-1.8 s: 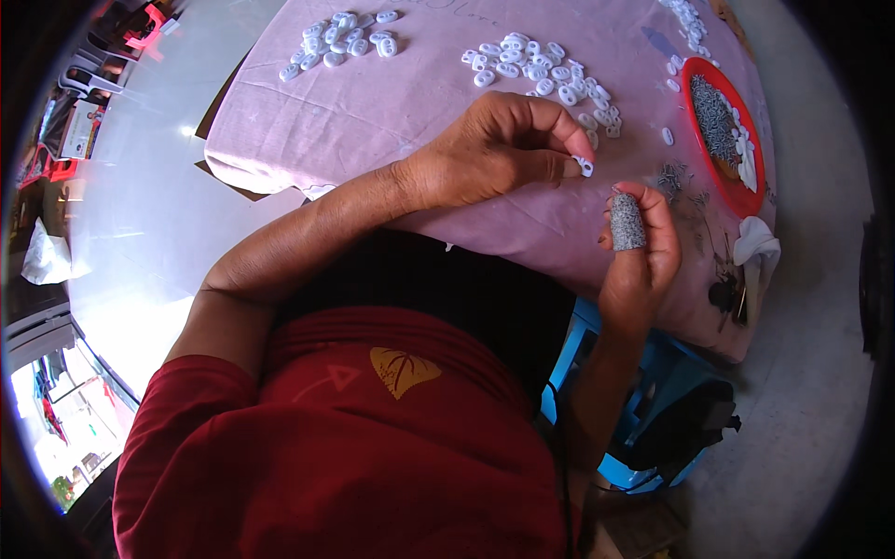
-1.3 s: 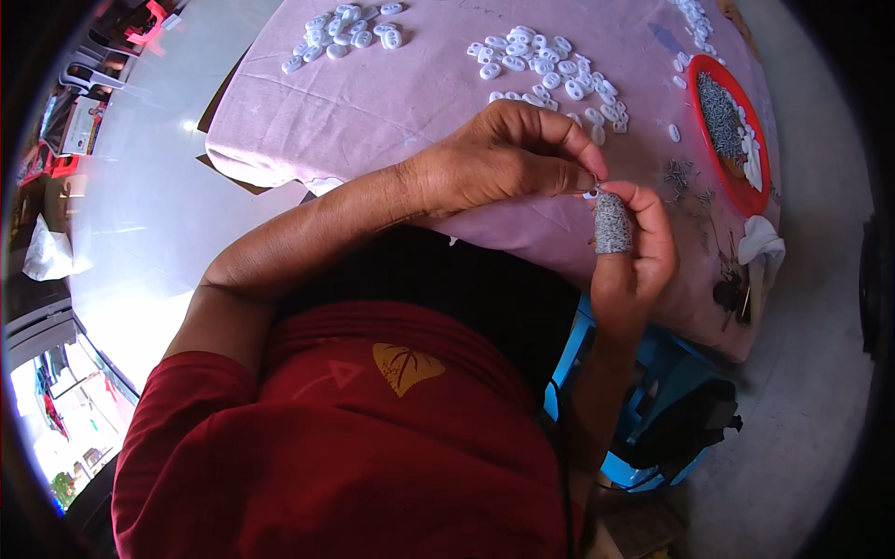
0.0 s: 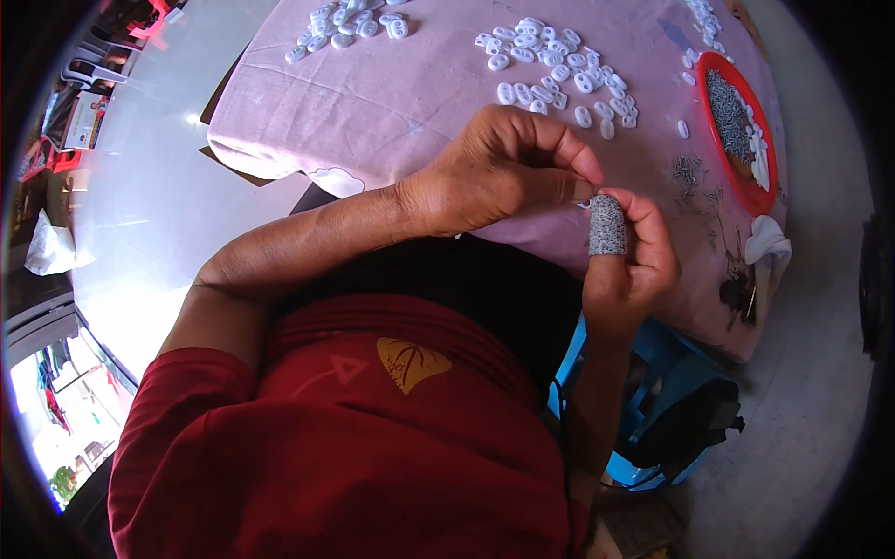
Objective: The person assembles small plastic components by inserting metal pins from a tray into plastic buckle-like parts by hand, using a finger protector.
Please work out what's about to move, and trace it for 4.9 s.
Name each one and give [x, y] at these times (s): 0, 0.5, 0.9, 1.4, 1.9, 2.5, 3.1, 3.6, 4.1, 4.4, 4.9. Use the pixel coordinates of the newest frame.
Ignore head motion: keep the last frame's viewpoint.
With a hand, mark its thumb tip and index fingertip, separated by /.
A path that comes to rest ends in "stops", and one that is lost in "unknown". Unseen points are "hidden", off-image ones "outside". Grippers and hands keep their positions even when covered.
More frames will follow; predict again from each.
small white plastic buckle insert: [586, 203] [583, 195] [580, 192] [582, 194] [568, 203] [565, 187] [554, 157] [545, 134] [562, 142] [570, 169] [575, 179]
white oval plastic buckle shell: [609, 128] [609, 128] [609, 128] [609, 128] [609, 128] [609, 128] [609, 128] [595, 147] [581, 167] [582, 176] [592, 185]
thin metal pin: hidden [594, 191] [591, 197] [592, 201] [584, 193] [576, 185] [564, 159] [553, 137] [573, 140] [576, 163] [581, 171]
left hand: [579, 192]/[595, 181] [577, 182]/[586, 178] [573, 183]/[590, 176] [575, 188]/[588, 180] [566, 193]/[575, 187] [563, 176]/[573, 172] [559, 183]/[567, 177] [537, 129]/[542, 124] [555, 129]/[563, 128] [565, 158]/[575, 158] [565, 162]/[575, 163]
right hand: [601, 209]/[606, 196] [601, 212]/[607, 195] [596, 215]/[600, 200] [598, 216]/[603, 204] [582, 211]/[586, 202] [588, 203]/[590, 188] [576, 200]/[576, 188] [582, 159]/[577, 129] [593, 192]/[597, 163] [587, 199]/[595, 161] [599, 210]/[607, 180]

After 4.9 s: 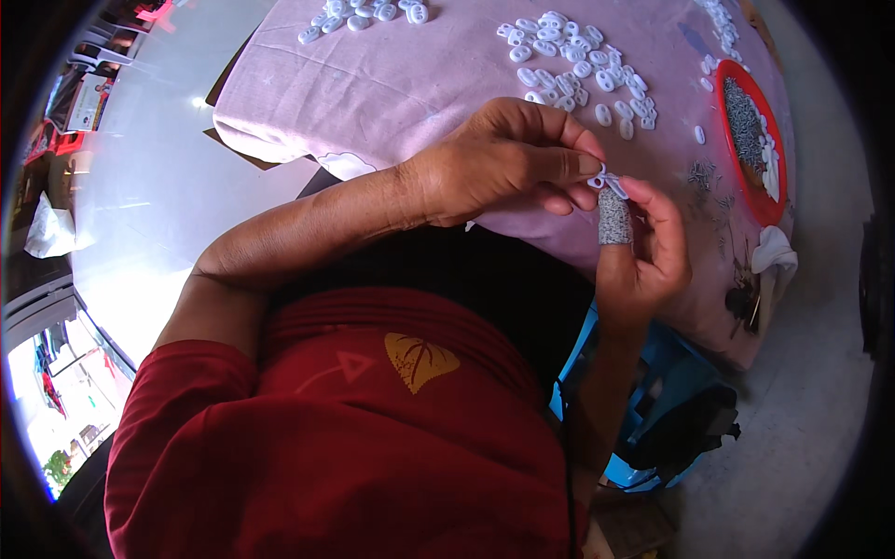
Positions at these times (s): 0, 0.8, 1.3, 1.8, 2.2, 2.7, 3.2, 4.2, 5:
small white plastic buckle insert: [597, 179] [588, 181] [586, 184] [580, 165] [582, 176] [579, 190] [570, 175] [584, 179] [585, 181]
white oval plastic buckle shell: [615, 186] [623, 189] [613, 186] [595, 183] [595, 179] [593, 177] [591, 176] [611, 189] [604, 187]
thin metal pin: [604, 170] [602, 181] [597, 182] [591, 168] [592, 172] [595, 175] [584, 170] [596, 180] [592, 175]
left hand: [589, 161]/[598, 162] [587, 171]/[591, 170] [589, 172]/[591, 172] [581, 155]/[583, 153] [581, 164]/[588, 160] [577, 179]/[589, 176] [568, 161]/[581, 157] [580, 174]/[589, 166] [579, 179]/[591, 173]
right hand: [618, 212]/[628, 182] [625, 217]/[631, 186] [616, 216]/[623, 183] [610, 207]/[613, 178] [603, 195]/[610, 180] [597, 198]/[604, 188] [612, 193]/[616, 171] [616, 206]/[618, 180] [613, 207]/[613, 179]

